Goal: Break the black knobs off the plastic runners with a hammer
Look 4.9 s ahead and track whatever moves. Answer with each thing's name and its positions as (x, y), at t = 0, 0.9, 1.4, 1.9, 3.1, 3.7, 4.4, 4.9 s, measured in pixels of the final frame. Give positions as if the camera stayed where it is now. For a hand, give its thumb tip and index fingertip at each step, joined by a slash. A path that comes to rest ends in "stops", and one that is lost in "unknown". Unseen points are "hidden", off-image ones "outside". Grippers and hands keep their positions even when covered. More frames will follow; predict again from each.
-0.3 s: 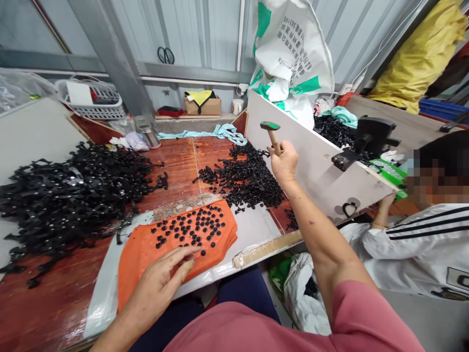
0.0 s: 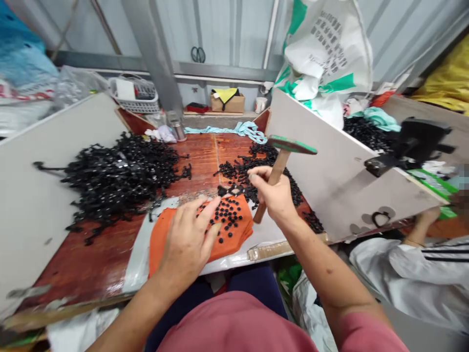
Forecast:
hammer with green head and wooden handle: (274, 178) (229, 258) (228, 257) (203, 223) (239, 233) (234, 236) (232, 236) (229, 233)
black plastic runner with knobs: (254, 191) (169, 238) (172, 238) (174, 236) (168, 228) (154, 216) (164, 215) (165, 215)
left hand: (214, 223)/(217, 202) (168, 230)/(166, 245) (172, 232)/(170, 245) (173, 230)/(175, 240) (168, 227)/(168, 235) (158, 219)/(162, 222) (168, 214)/(168, 223) (169, 215)/(169, 223)
right hand: (251, 174)/(250, 173) (229, 262)/(218, 249) (230, 261)/(218, 248) (206, 226)/(195, 211) (242, 239)/(235, 223) (238, 243)/(230, 226) (236, 243)/(228, 227) (233, 239)/(224, 223)

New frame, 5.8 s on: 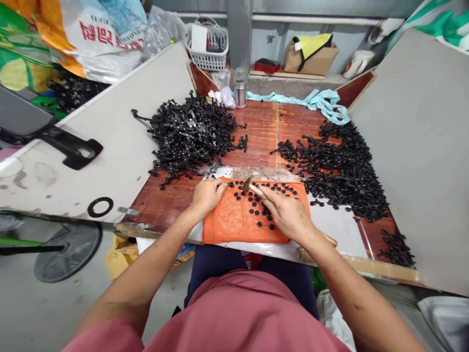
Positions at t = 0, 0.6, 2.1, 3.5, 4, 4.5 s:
hammer with green head and wooden handle: (268, 200) (256, 193) (247, 206) (268, 220) (263, 220) (261, 220)
black plastic runner with knobs: (223, 184) (221, 183) (218, 209) (225, 219) (237, 226) (247, 227)
left hand: (225, 184)/(223, 190) (225, 185)/(223, 191) (230, 192)/(229, 198) (227, 208)/(228, 214) (226, 221)/(226, 203) (241, 230)/(243, 230)
right hand: (267, 202)/(259, 187) (253, 189)/(243, 176) (242, 215)/(242, 217) (260, 227)/(255, 217) (250, 228)/(253, 232) (251, 230)/(248, 220)

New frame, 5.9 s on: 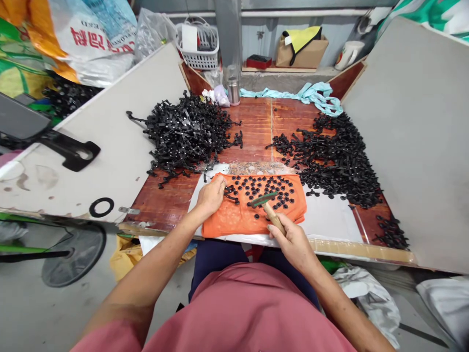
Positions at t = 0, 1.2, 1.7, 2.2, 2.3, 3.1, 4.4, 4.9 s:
hammer with green head and wooden handle: (275, 219) (254, 195) (312, 205) (379, 182) (361, 173) (354, 193) (292, 240) (291, 231)
black plastic runner with knobs: (229, 192) (228, 196) (216, 172) hidden hidden hidden hidden hidden
black plastic runner with knobs: hidden hidden hidden hidden hidden (327, 184) (239, 213) (239, 214)
left hand: (222, 184)/(225, 186) (223, 185)/(225, 186) (207, 156)/(208, 160) (232, 180)/(236, 162) (242, 203)/(246, 191) (274, 198)/(276, 183) (240, 203)/(238, 213) (241, 204)/(236, 215)
right hand: (270, 226)/(267, 224) (253, 194)/(242, 180) (305, 216)/(300, 215) (362, 187)/(365, 187) (351, 177)/(359, 178) (337, 186)/(329, 189) (295, 245)/(282, 227) (293, 236)/(282, 218)

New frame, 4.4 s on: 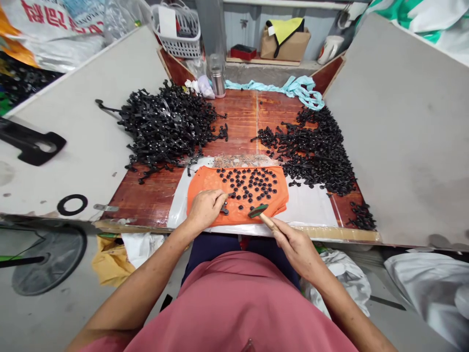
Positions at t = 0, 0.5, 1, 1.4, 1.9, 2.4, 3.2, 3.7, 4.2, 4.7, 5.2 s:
hammer with green head and wooden handle: (273, 227) (272, 219) (253, 199) (256, 191) (261, 199) (252, 199) (265, 216) (264, 218) (262, 220) (286, 219) (286, 226)
black plastic runner with knobs: (224, 204) (223, 206) (223, 206) (224, 204) (225, 206) (225, 206) (213, 204) (218, 207) (224, 210) (230, 213) (236, 215)
left hand: (225, 195)/(222, 205) (225, 196)/(221, 207) (224, 196)/(221, 207) (224, 196)/(221, 207) (225, 196)/(222, 207) (225, 197)/(222, 207) (216, 208)/(217, 206) unknown
right hand: (275, 232)/(264, 216) (274, 223)/(264, 207) (257, 205)/(248, 186) (260, 199)/(252, 179) (264, 205)/(256, 186) (255, 206)/(246, 187) (270, 223)/(260, 206) unknown

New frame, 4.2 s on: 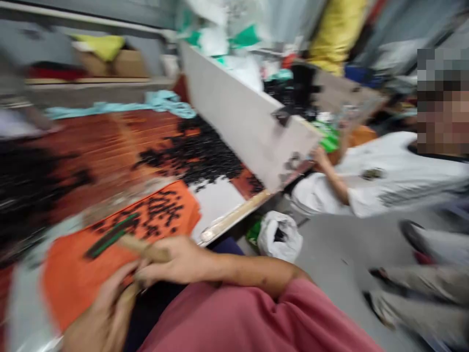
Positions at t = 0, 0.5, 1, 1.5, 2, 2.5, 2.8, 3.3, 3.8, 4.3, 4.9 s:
hammer with green head and wooden handle: (150, 252) (190, 228) (200, 231) (163, 238) (164, 244) (176, 237) (179, 236) (162, 229) (150, 229) (149, 238) (180, 222)
black plastic runner with knobs: (110, 273) (119, 271) (136, 264) (139, 263) (137, 264) (108, 254) (114, 252) (115, 253) (113, 253) (113, 257) (50, 266)
left hand: (149, 264)/(155, 255) (106, 269)/(115, 267) (126, 261)/(131, 258) (130, 261)/(133, 258) (128, 261)/(133, 259) (109, 259)/(112, 243) (114, 258)/(116, 245) (114, 257)/(116, 244) (117, 257)/(117, 244) (116, 257)/(118, 244) (36, 250)/(46, 229)
right hand: (118, 290)/(134, 283) (192, 236)/(183, 225) (202, 236)/(195, 223) (172, 244)/(146, 230) (172, 246)/(146, 236) (184, 241)/(164, 228) (187, 240)/(170, 227) (173, 235)/(150, 220) (164, 235)/(133, 223) (157, 238)/(130, 227) (187, 224)/(174, 212)

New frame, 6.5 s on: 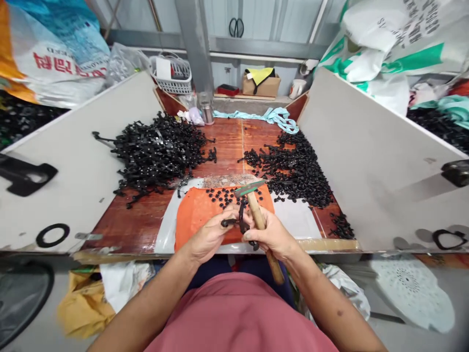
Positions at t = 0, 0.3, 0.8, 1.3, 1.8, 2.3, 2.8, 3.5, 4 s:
hammer with green head and wooden handle: (259, 221) (252, 234) (277, 232) (277, 233) (254, 220) (252, 216) (253, 221) (256, 232) (260, 227)
black plastic runner with knobs: (240, 221) (228, 257) (224, 221) (227, 223) (228, 221) (227, 222) (227, 222) (221, 223) (219, 223)
left hand: (238, 220)/(248, 224) (226, 242)/(229, 258) (223, 216)/(218, 229) (227, 215)/(223, 227) (228, 215)/(226, 223) (227, 216)/(225, 225) (227, 216)/(224, 227) (219, 219)/(212, 232) (218, 217)/(212, 231)
right hand: (241, 239)/(249, 220) (235, 245)/(237, 222) (272, 238)/(269, 235) (273, 235)/(270, 239) (255, 223)/(246, 205) (254, 222)/(246, 204) (253, 224)/(244, 208) (253, 234)/(245, 218) (261, 231)/(253, 214)

